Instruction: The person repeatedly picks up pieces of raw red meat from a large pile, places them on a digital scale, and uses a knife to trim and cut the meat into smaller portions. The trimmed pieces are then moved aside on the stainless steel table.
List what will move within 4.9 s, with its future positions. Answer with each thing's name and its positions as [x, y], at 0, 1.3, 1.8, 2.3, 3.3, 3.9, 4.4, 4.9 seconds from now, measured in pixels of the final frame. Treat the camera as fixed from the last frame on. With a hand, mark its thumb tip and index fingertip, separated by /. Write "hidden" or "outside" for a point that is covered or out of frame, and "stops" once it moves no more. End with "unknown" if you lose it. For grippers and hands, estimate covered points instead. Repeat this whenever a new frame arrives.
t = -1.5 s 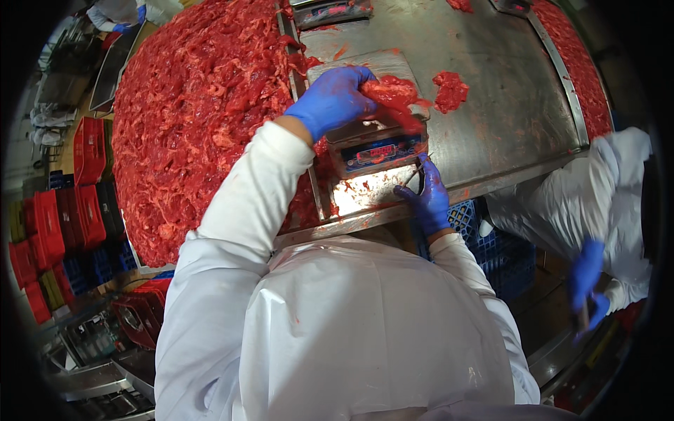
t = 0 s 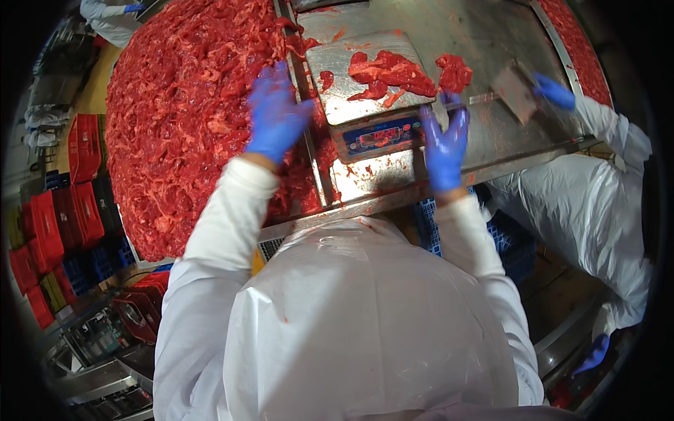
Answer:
small metal knife: [463, 102] [416, 160] [410, 159] [416, 161] [380, 116] [455, 113] [430, 36] [483, 131]
portion of red meat strips: hidden [390, 76] [390, 76] [390, 76] [390, 76] [390, 76] [388, 78] [452, 124]
left hand: [308, 103]/[278, 66] [323, 70]/[329, 42] [348, 205]/[358, 196] [332, 82]/[330, 54] [322, 130]/[326, 117] [285, 81]/[280, 55] [352, 106]/[337, 53] [378, 72]/[373, 37]
right hand: [418, 111]/[448, 95] [403, 173]/[417, 144] [400, 174]/[412, 144] [405, 170]/[419, 145] [376, 116]/[370, 118] [447, 129]/[445, 129] [405, 51]/[416, 37] [480, 113]/[464, 110]

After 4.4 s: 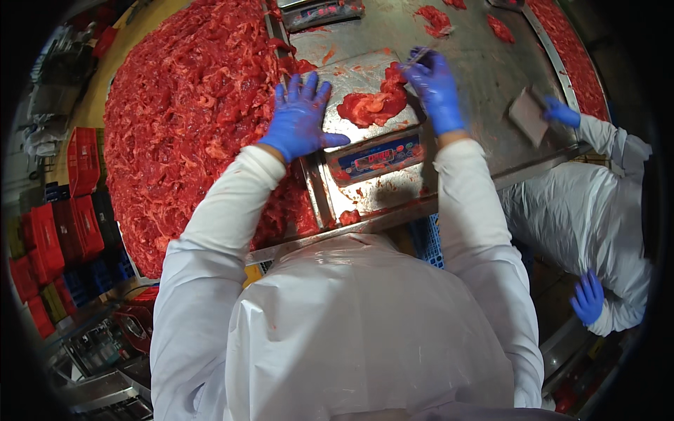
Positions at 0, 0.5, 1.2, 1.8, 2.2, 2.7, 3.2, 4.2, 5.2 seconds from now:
small metal knife: [418, 57] [473, 148] [403, 178] [406, 182] [379, 138] [356, 147] [336, 122] [451, 164] [461, 132]
portion of red meat strips: [377, 102] [443, 143] [440, 112] [440, 112] [440, 112] [440, 112] hidden hidden hidden
ragged portion of red meat: hidden hidden [303, 155] [351, 98] [351, 98] [357, 99] [361, 98] [361, 98] [427, 144]
left hand: [343, 131]/[327, 78] [367, 97]/[362, 60] [304, 154]/[302, 149] [295, 140]/[288, 116] [307, 135]/[301, 132] [329, 134]/[324, 128] [323, 144]/[321, 136] [269, 102]/[261, 88] [413, 149]/[423, 111]
right hand: [393, 75]/[404, 58] [470, 130]/[455, 127] [385, 197]/[409, 160] [399, 195]/[403, 175] [376, 154]/[372, 153] [364, 157]/[354, 159] [345, 138]/[341, 142] [433, 183]/[432, 179] [440, 123]/[437, 117]

